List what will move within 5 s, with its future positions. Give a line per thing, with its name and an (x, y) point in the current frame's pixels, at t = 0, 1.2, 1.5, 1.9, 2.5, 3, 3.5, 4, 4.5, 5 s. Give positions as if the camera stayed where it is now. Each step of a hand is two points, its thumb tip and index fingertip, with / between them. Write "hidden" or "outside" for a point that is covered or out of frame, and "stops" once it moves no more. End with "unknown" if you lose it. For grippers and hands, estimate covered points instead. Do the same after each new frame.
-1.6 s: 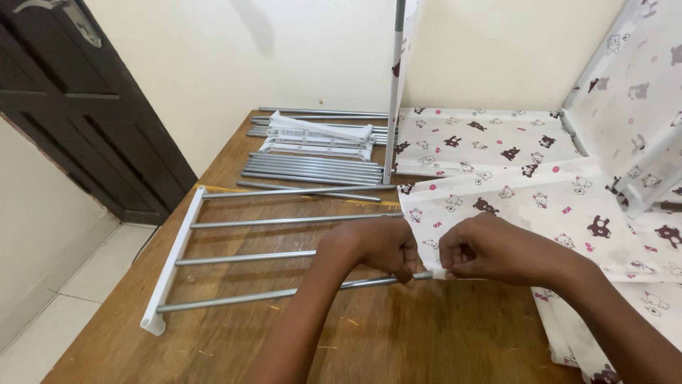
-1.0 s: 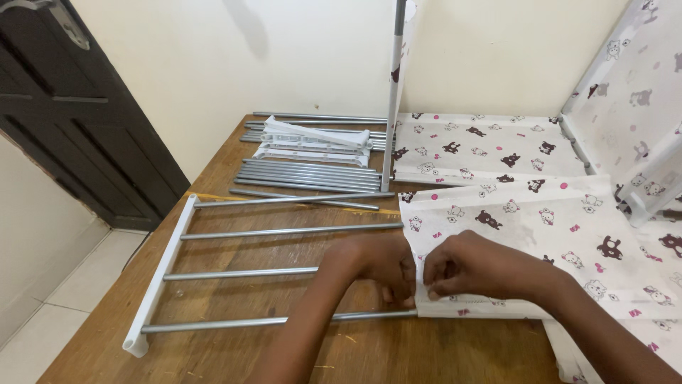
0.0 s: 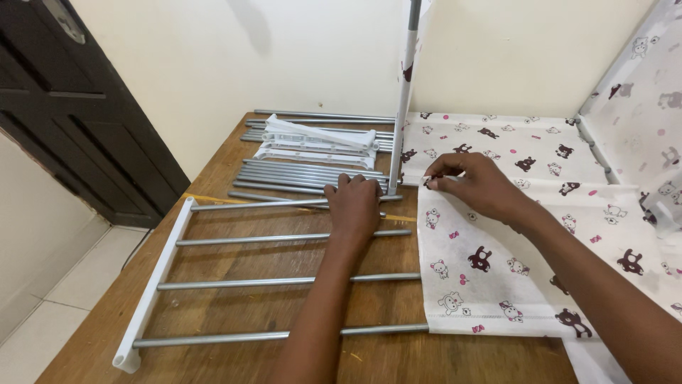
four-rod shelf frame with white end bar: (266, 263) (265, 266) (265, 267) (264, 267) (272, 269) (281, 262) (288, 264) (294, 260) (301, 265) (286, 263)
bear-print fabric shelf sleeve: (533, 259) (535, 264) (535, 265) (525, 261) (532, 255) (532, 254) (536, 256) (543, 252) (524, 258) (474, 263)
left hand: (372, 199)/(377, 196) (383, 197)/(382, 190) (385, 203)/(382, 196) (384, 203)/(386, 198) (257, 204)/(246, 189) (172, 262)/(174, 277) (198, 245)/(202, 261) (200, 239)/(208, 255) (238, 242)/(246, 258) (264, 234)/(270, 249)
right hand: (434, 184)/(432, 182) (419, 205)/(422, 198) (420, 202)/(422, 194) (411, 202)/(412, 193) (408, 256)/(439, 259) (410, 251)/(433, 260) (415, 234)/(439, 244) (418, 228)/(446, 240) (394, 231)/(425, 245) (348, 230)/(370, 241)

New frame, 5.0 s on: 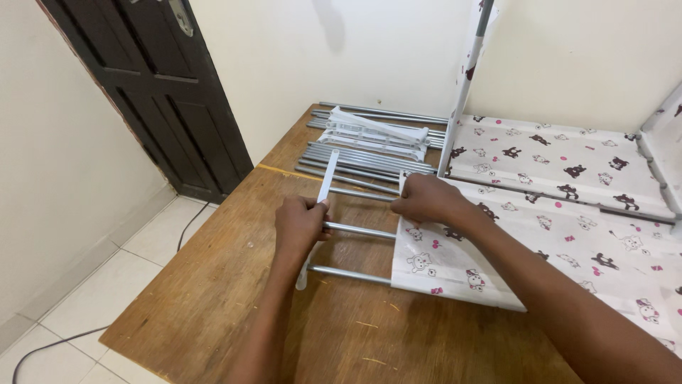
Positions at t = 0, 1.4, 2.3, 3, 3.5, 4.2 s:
four-rod shelf frame with white end bar: (341, 226) (298, 226) (265, 234) stops
bear-print fabric shelf sleeve: (511, 247) (403, 235) (373, 238) stops
white plastic connector bar: (378, 126) (378, 126) (378, 126) (368, 119) (370, 117) (473, 133)
left hand: (326, 199)/(328, 214) (320, 226)/(312, 221) (289, 228)/(281, 220) (365, 144)/(340, 109) (368, 155)/(344, 122) (481, 152)/(476, 147)
right hand: (397, 208)/(415, 220) (442, 194)/(447, 199) (461, 196)/(462, 193) (384, 138)/(389, 127) (396, 130)/(395, 122) (514, 145)/(497, 152)

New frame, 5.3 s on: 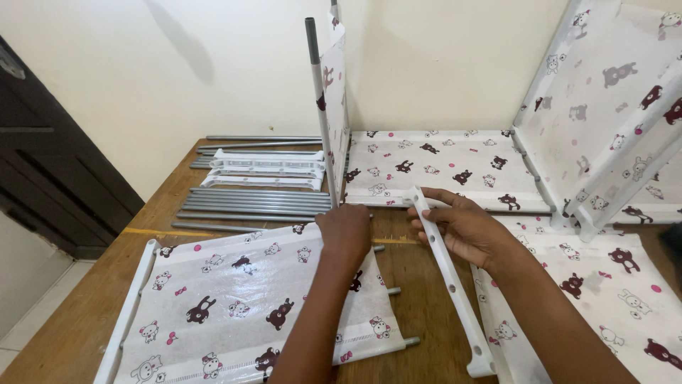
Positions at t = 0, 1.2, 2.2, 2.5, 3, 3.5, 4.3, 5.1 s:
four-rod shelf frame with white end bar: (128, 311) (159, 298) (146, 299) (142, 299) (152, 308) (170, 310) stops
bear-print fabric shelf sleeve: (250, 304) (293, 292) (290, 292) (288, 294) (293, 292) (304, 292) stops
white plastic connector bar: (449, 279) (440, 272) (463, 274) (460, 273) (445, 258) stops
left hand: (357, 230)/(358, 226) (397, 186)/(397, 183) (403, 193)/(405, 194) (400, 193)/(403, 194) (391, 192)/(390, 181) (421, 240)/(413, 232) (418, 231)/(413, 225) (414, 228)/(413, 226)
right hand: (427, 210)/(419, 194) (429, 193)/(421, 177) (430, 199)/(425, 183) (424, 200)/(418, 184) (423, 219)/(411, 206) (430, 216)/(418, 204) stops

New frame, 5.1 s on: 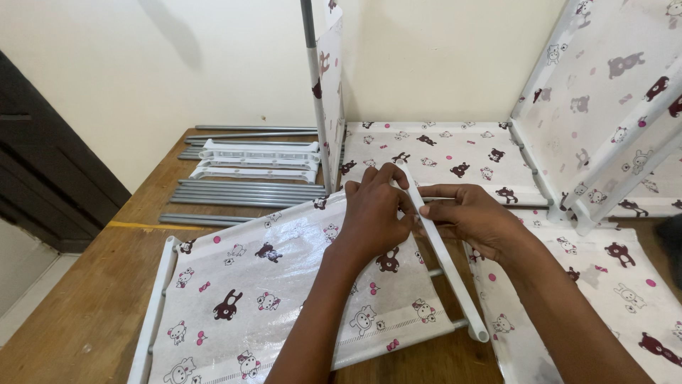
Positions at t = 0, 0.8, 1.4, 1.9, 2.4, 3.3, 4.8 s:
four-rod shelf frame with white end bar: (153, 309) (170, 306) (170, 306) (169, 307) (166, 309) (179, 307) (187, 320)
bear-print fabric shelf sleeve: (296, 286) (308, 265) (308, 263) (307, 262) (307, 264) (317, 261) (322, 272)
white plastic connector bar: (442, 252) (446, 219) (447, 217) (445, 217) (445, 217) (450, 203) (452, 213)
left hand: (410, 222)/(408, 220) (435, 239)/(424, 230) (447, 249)/(433, 241) (444, 244)/(433, 237) (438, 241)/(434, 238) (478, 286)/(466, 276) (478, 285)/(482, 265)
right hand: (422, 210)/(417, 197) (440, 204)/(432, 190) (440, 203)/(431, 190) (440, 203)/(431, 188) (440, 202)/(431, 191) (492, 241)/(454, 205) (474, 236)/(462, 212)

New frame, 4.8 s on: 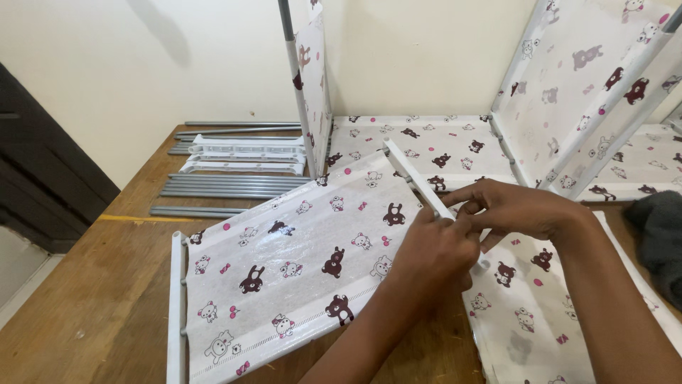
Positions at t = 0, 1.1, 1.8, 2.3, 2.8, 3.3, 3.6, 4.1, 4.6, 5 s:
four-rod shelf frame with white end bar: (176, 309) (166, 297) (164, 281) (180, 289) (183, 295) (183, 299) (181, 298) (182, 302) (176, 304) (183, 305)
bear-print fabric shelf sleeve: (309, 261) (311, 266) (311, 265) (328, 259) (327, 263) (329, 264) (327, 265) (328, 267) (324, 267) (327, 260)
white plastic connector bar: (433, 202) (443, 230) (458, 232) (462, 213) (461, 218) (462, 221) (461, 224) (460, 228) (456, 228) (458, 213)
left hand: (458, 269)/(461, 250) (382, 170)/(374, 173) (407, 161)/(401, 164) (415, 198)/(406, 136) (431, 187)/(423, 182) (429, 195)/(419, 188) (435, 207)/(424, 193) (435, 212)/(419, 198) (435, 213)/(421, 196) (430, 212)/(424, 196)
right hand: (453, 222)/(443, 201) (449, 240)/(437, 222) (445, 172)/(434, 162) (450, 189)/(443, 170) (445, 187)/(440, 176) (442, 194)/(439, 180) (443, 195)/(439, 178) (444, 198)/(437, 185) (438, 196)/(430, 188) (441, 182)/(434, 175)

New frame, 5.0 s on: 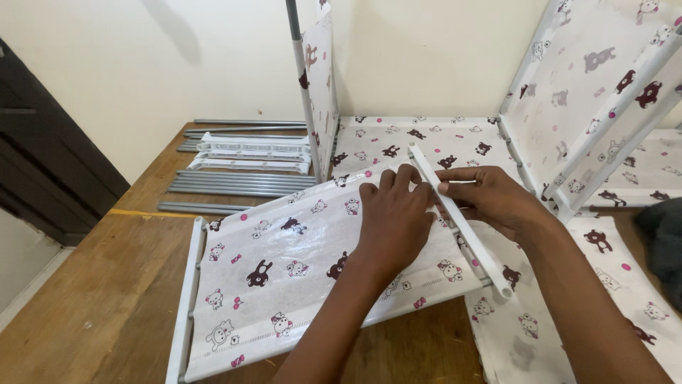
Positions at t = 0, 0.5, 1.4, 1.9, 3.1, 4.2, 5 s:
four-rod shelf frame with white end bar: (186, 301) (183, 299) (181, 293) (197, 291) (205, 309) (184, 302) (196, 313)
bear-print fabric shelf sleeve: (328, 261) (323, 264) (313, 241) (321, 240) (343, 249) (318, 309) (320, 306)
white plastic connector bar: (458, 219) (455, 223) (441, 187) (450, 182) (446, 214) (452, 292) (440, 294)
left hand: (430, 217)/(424, 201) (448, 242)/(438, 233) (438, 204)/(431, 201) (478, 259)/(473, 237) (229, 239)/(204, 242) (185, 278)/(182, 284) (237, 292)/(213, 254)
right hand: (442, 187)/(435, 180) (445, 201)/(430, 186) (451, 167)/(439, 189) (451, 172)/(440, 196) (432, 213)/(434, 179) (447, 290)/(453, 269) (419, 285)/(443, 251)

